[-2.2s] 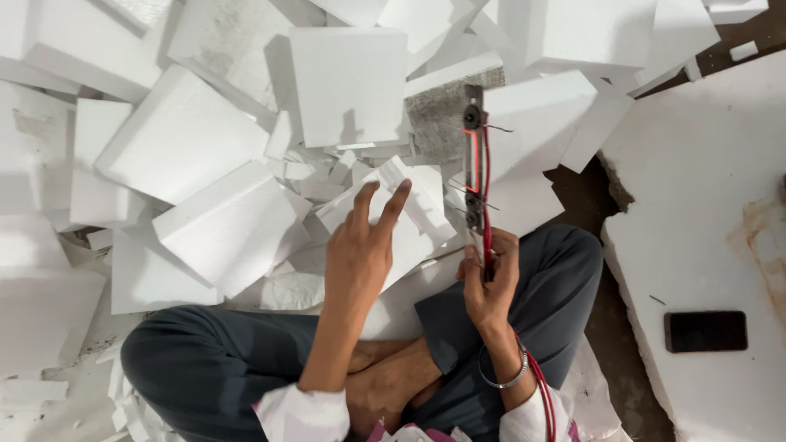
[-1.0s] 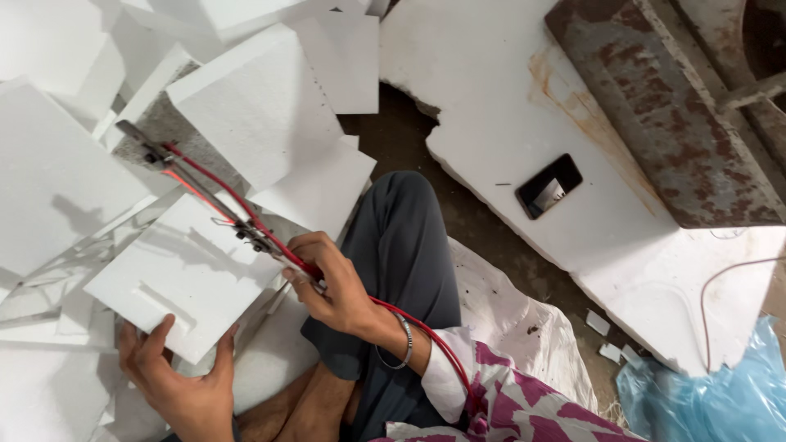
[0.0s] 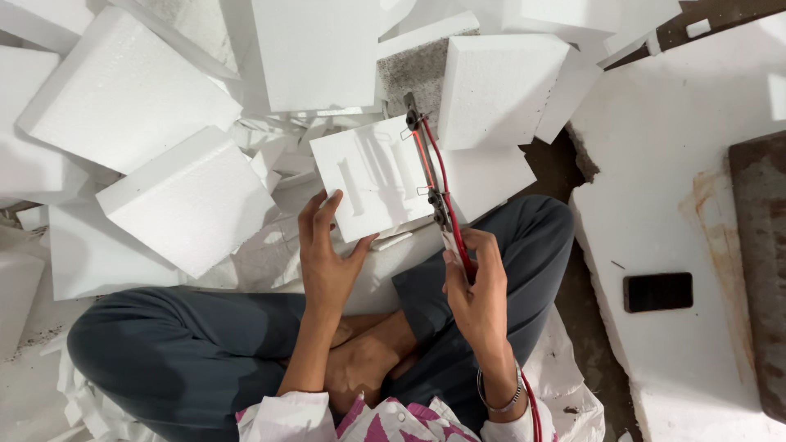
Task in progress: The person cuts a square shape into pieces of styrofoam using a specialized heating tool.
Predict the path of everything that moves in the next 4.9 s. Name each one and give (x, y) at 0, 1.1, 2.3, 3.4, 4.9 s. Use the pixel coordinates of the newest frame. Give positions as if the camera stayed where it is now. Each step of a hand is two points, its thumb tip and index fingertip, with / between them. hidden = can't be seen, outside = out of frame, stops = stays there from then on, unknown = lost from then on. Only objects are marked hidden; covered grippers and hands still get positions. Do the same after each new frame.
hot wire cutting tool with red cable: (435, 190) (418, 198) (413, 170) (452, 127) hidden
left hand: (375, 233)/(340, 192) (378, 234)/(340, 194) (375, 234)/(336, 191) (182, 321)/(194, 299) (377, 210)/(368, 215)
right hand: (448, 252)/(454, 241) (429, 252)/(441, 239) (423, 253)/(429, 231) (432, 203)/(444, 195) (688, 312)/(692, 324)

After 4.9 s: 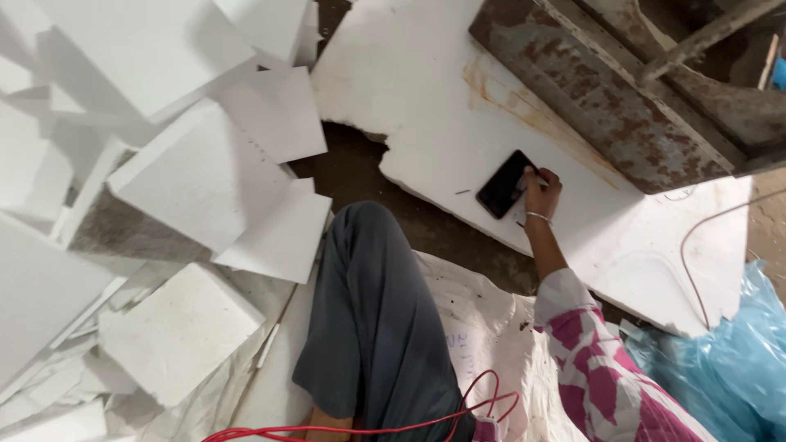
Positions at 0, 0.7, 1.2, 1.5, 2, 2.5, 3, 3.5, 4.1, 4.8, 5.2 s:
hot wire cutting tool with red cable: hidden hidden hidden hidden outside outside outside (113, 246) (117, 238) (107, 245) (92, 284)
white styrofoam block: outside outside outside outside outside outside outside outside (176, 371) (180, 332) (165, 326)
left hand: (154, 402)/(169, 397) (321, 240)/(321, 245) (359, 201)/(354, 206) (293, 270)/(292, 270) outside outside outside/(71, 439) outside outside (197, 397)/(83, 409) (193, 393)/(87, 402)
right hand: (525, 167)/(539, 170) (521, 164)/(537, 172) (524, 167)/(535, 170) (527, 170)/(538, 173) (397, 252)/(394, 247) outside outside/(56, 430) (175, 327)/(187, 317) (179, 304)/(191, 299) (176, 303)/(183, 297) (170, 338)/(174, 324)

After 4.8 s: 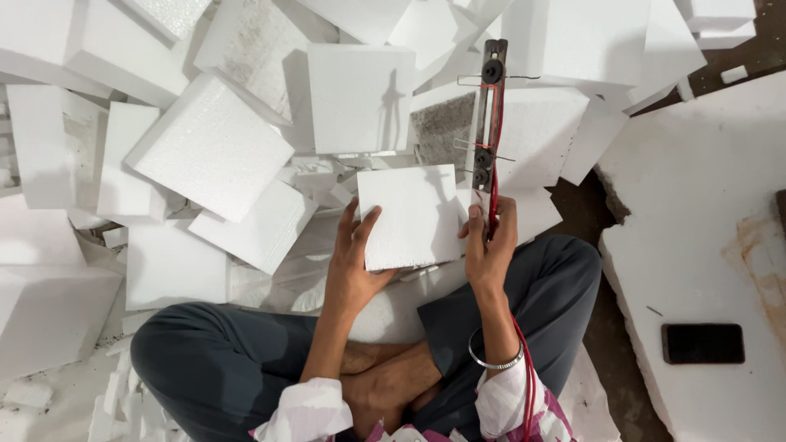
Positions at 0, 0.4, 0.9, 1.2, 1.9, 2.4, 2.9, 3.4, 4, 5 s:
hot wire cutting tool with red cable: (488, 141) (475, 156) (479, 198) (475, 211) (455, 219) (442, 222) (417, 227) (391, 236) (482, 153) (446, 219)
white styrofoam block: (410, 217) (409, 205) (414, 202) (399, 217) (406, 206) (403, 209) (406, 208) (407, 208) (376, 219) (400, 212)
left hand: (404, 265)/(377, 208) (408, 261)/(378, 207) (390, 257)/(382, 207) (387, 269)/(369, 222) (399, 261)/(377, 214) (399, 265)/(376, 215) (399, 264)/(363, 214) (397, 268)/(361, 215) (352, 249)/(358, 217) (393, 269)/(369, 235)
right hand: (476, 206)/(477, 207) (470, 224)/(475, 218) (477, 265)/(483, 253) (475, 273)/(480, 263) (462, 282)/(468, 280) (451, 281)/(461, 275) (429, 290)/(440, 281) (408, 299)/(418, 287) (461, 221)/(476, 216) (460, 278)/(471, 274)

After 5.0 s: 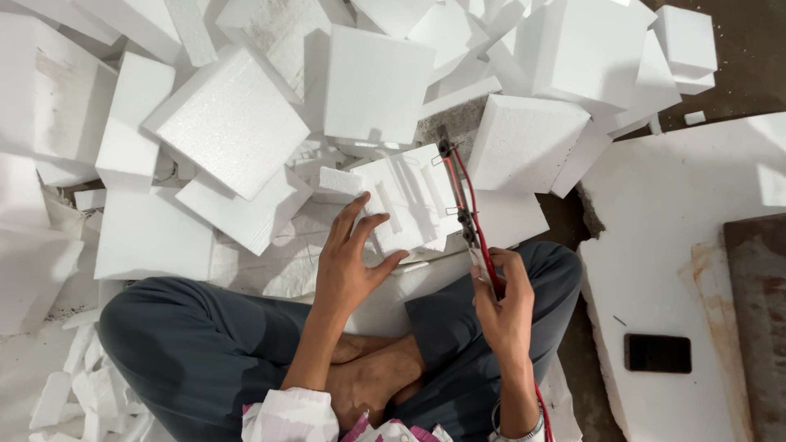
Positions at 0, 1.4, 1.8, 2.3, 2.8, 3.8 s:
hot wire cutting tool with red cable: (464, 209) (403, 227) (476, 168) (508, 136) (488, 132) (508, 139)
white styrofoam block: (409, 200) (413, 201) (410, 200) (385, 238) hidden hidden
white styrofoam block: (227, 122) (227, 122) (227, 122) (227, 122) (227, 122) (411, 200)
left hand: (406, 255)/(384, 219) (394, 261)/(377, 217) (402, 264)/(373, 210) (330, 259)/(322, 229) (246, 152)/(184, 107) (414, 253)/(381, 197)
right hand: (475, 268)/(485, 265) (426, 287)/(432, 273) (474, 245)/(478, 242) (485, 209)/(489, 202) (473, 197)/(475, 195) (491, 205)/(495, 200)

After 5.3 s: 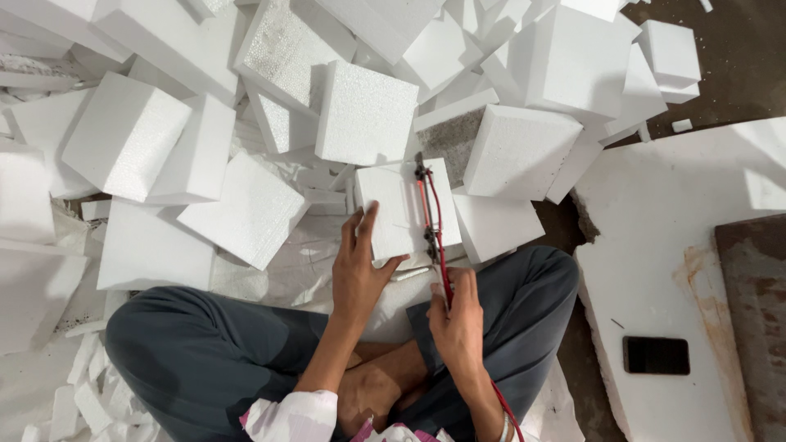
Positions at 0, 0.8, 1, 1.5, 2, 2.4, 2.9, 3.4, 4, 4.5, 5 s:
hot wire cutting tool with red cable: (430, 223) (487, 199) (495, 144) (467, 145) (470, 145) (474, 148) (476, 179) (450, 215) (452, 215) (442, 218) (446, 220)
white styrofoam block: (407, 209) (414, 226) (411, 232) (394, 231) (402, 227) (401, 223) (404, 210) stops
left hand: (409, 256)/(376, 202) (393, 266)/(383, 209) (383, 259)/(390, 222) (397, 213)/(392, 181) (398, 201)/(407, 180) (402, 239)/(384, 224) (407, 264)/(396, 239) stops
right hand: (436, 288)/(445, 279) (477, 275)/(481, 265) (471, 209)/(491, 206) (449, 212)/(471, 208) (451, 211)/(472, 210) (452, 207)/(472, 207) (480, 235)/(486, 228) (468, 270)/(477, 266) (468, 271)/(477, 265) (462, 271)/(470, 261) (463, 272)/(471, 260)

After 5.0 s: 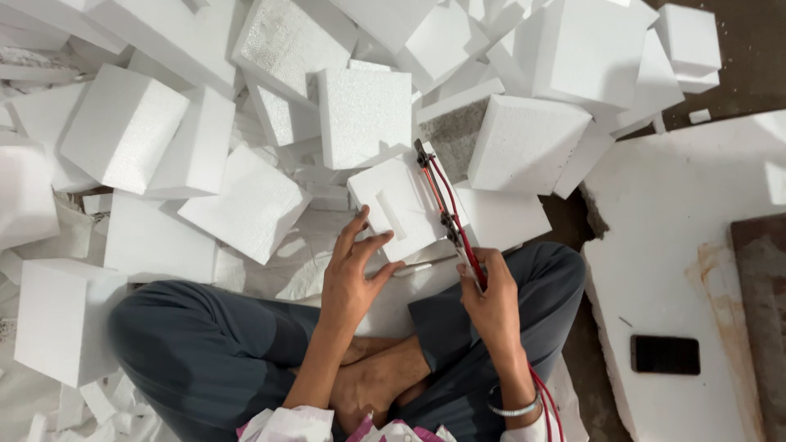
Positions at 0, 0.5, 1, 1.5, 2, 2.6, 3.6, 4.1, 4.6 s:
hot wire cutting tool with red cable: (443, 211) (412, 219) (413, 224) (479, 131) (495, 149) (491, 146) (495, 140) (501, 149) (452, 216)
white styrofoam block: (403, 204) (403, 198) (406, 200) (404, 194) (153, 269) hidden hidden hidden hidden
white styrofoam block: (365, 117) (365, 117) (365, 117) (365, 117) (365, 117) (362, 112) (403, 200) stops
left hand: (401, 263)/(389, 235) (400, 261)/(386, 233) (403, 261)/(381, 236) (402, 258)/(360, 217) (239, 266)/(220, 217) (341, 148)/(288, 116) (396, 252)/(374, 203) stops
right hand: (461, 266)/(468, 254) (437, 277)/(445, 264) (433, 284)/(440, 276) (471, 196)/(474, 190) (483, 215)/(483, 215) (463, 211)/(480, 212) (474, 203)/(480, 205) (486, 222)/(491, 224) (455, 279)/(462, 264)

